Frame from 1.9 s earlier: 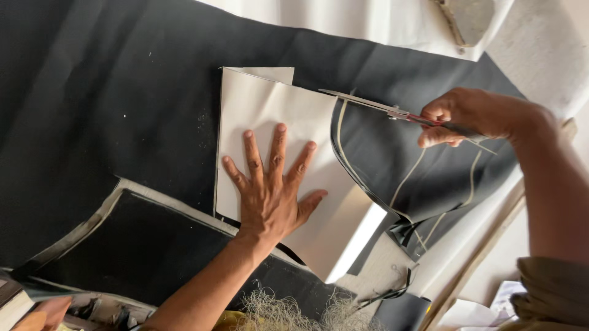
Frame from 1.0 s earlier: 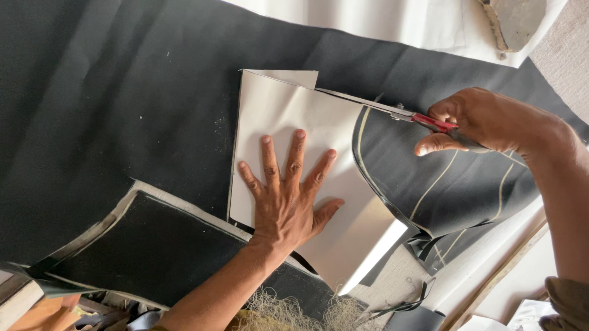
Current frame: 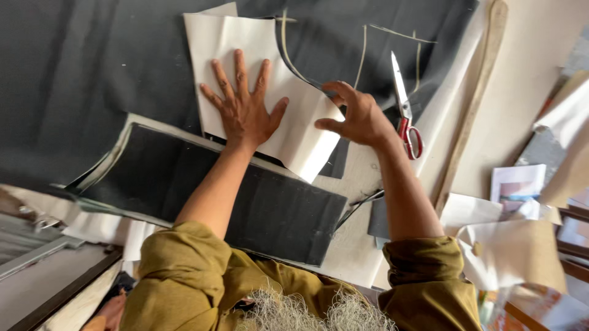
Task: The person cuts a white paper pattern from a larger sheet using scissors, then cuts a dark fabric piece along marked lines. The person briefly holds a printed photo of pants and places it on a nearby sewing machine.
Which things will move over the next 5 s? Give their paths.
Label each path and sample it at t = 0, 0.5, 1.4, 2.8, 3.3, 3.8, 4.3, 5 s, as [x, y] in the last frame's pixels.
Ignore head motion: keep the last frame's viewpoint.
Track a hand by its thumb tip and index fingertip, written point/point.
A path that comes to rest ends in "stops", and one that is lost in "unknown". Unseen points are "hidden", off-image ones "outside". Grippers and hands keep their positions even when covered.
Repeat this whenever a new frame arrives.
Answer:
white pattern piece: [267, 97] [273, 97] [278, 100] [286, 103] [281, 106] [282, 112] stops
left hand: [285, 102]/[265, 60] [278, 99]/[264, 56] [290, 98]/[273, 54] [244, 92]/[248, 55] [222, 70]/[201, 16] [221, 77]/[214, 18] [227, 70]/[222, 33] [223, 59]/[230, 29]
right hand: [319, 123]/[329, 83] [277, 127]/[282, 95] [320, 140]/[357, 148] [265, 132]/[295, 104] [270, 135]/[303, 109] [268, 141]/[304, 117] unknown

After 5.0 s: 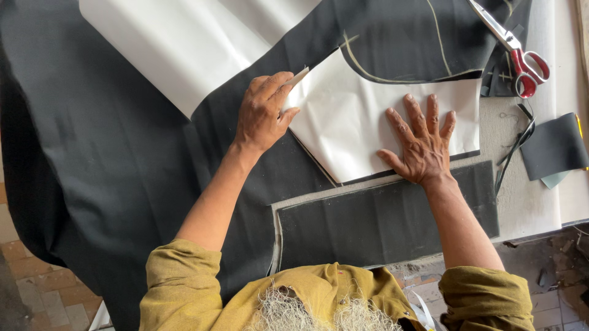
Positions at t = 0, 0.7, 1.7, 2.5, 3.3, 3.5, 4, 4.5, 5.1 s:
small white paper offcut: [297, 77] hidden [273, 104] [275, 101] hidden hidden hidden hidden hidden
left hand: [298, 111]/[295, 83] [302, 97]/[295, 90] [295, 106]/[275, 99] [294, 102]/[281, 99] [292, 104]/[276, 101] [289, 103]/[272, 101] [385, 152]/[380, 109] [354, 138]/[338, 87] [347, 133]/[325, 81]

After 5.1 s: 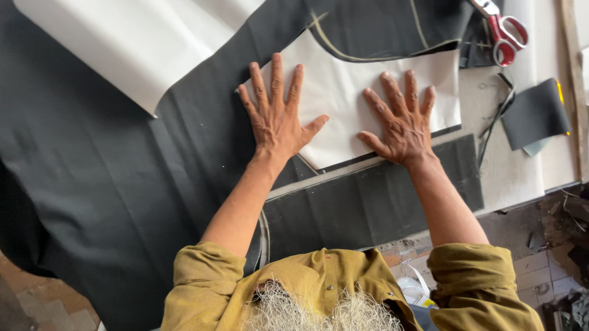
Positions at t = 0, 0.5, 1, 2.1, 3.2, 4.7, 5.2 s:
red-handled scissors: [492, 16] [492, 16] [492, 16] outside [330, 11] [296, 36] [285, 45]
left hand: [326, 118]/[298, 65] [321, 105]/[287, 71] [323, 103]/[284, 63] [327, 107]/[284, 72] [330, 106]/[287, 69] stops
right hand: [356, 136]/[368, 92] [353, 133]/[363, 87] [380, 113]/[398, 70] [400, 8]/outside [355, 20]/outside [323, 54]/[332, 22] [312, 61]/[317, 33]

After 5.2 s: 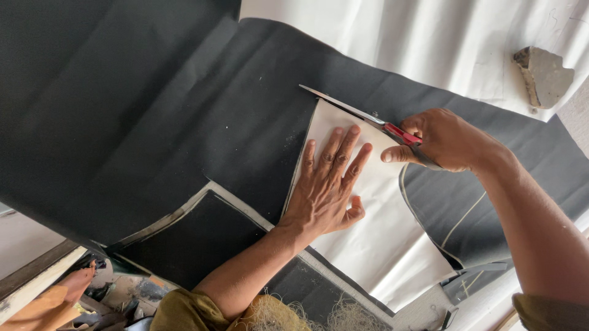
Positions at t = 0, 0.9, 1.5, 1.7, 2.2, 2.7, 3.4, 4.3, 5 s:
red-handled scissors: [379, 124] [296, 298] outside outside outside outside outside [257, 301] [266, 270]
white pattern piece: [366, 210] [366, 210] [366, 210] [366, 210] [359, 217] [362, 220] [363, 233] stops
left hand: [354, 200]/[365, 142] [330, 177]/[360, 133] [309, 189]/[350, 160] [308, 204]/[354, 162] [301, 209]/[347, 162] [297, 207]/[343, 160] [296, 199]/[348, 149] [293, 201]/[356, 158] [305, 174]/[354, 159]
right hand: [384, 163]/[404, 148] outside outside [351, 314]/[381, 323] [338, 239]/[379, 237] [335, 236]/[375, 232] outside outside [247, 298]/[249, 311]

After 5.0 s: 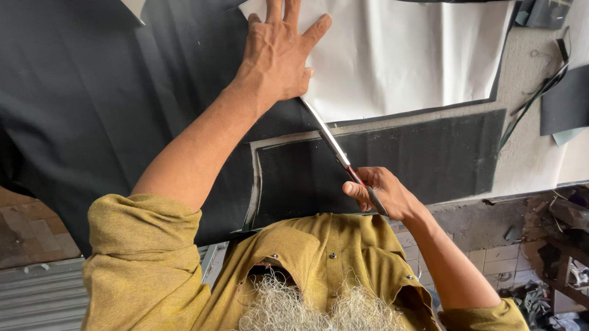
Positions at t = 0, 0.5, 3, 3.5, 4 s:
red-handled scissors: [343, 161] [343, 160] [299, 105] [293, 95] [296, 106]
right hand: [346, 187]/[364, 197] [341, 189]/[363, 199] [298, 137]/[328, 157] [289, 122]/[322, 145] [290, 145]/[322, 153]

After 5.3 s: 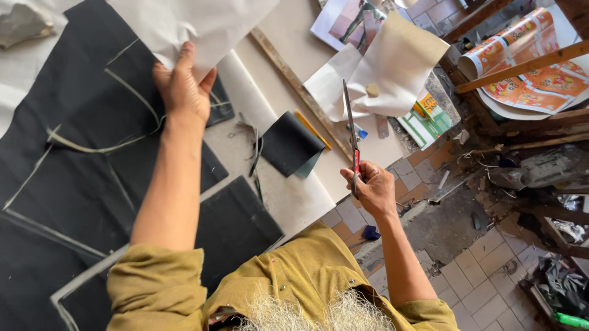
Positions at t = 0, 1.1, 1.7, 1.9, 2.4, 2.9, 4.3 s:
red-handled scissors: [354, 145] [305, 151] stops
white pattern piece: [193, 26] [246, 19] [246, 19] [246, 19] [246, 19] hidden hidden
dark fabric piece with curved edge: [106, 188] [106, 188] [109, 189] [106, 189] [70, 203] [114, 209] [126, 208]
left hand: [189, 46]/[179, 40] [175, 186]/[172, 176] [88, 220]/[67, 237] [93, 216]/[65, 225] [74, 246]/[66, 231] [113, 244]/[110, 237] [106, 251]/[114, 237]
right hand: [345, 172]/[352, 179] [292, 55]/[290, 47] [212, 151]/[221, 142] [209, 146]/[216, 140] [185, 141]/[189, 102] [231, 161]/[237, 136] [233, 166]/[239, 142]

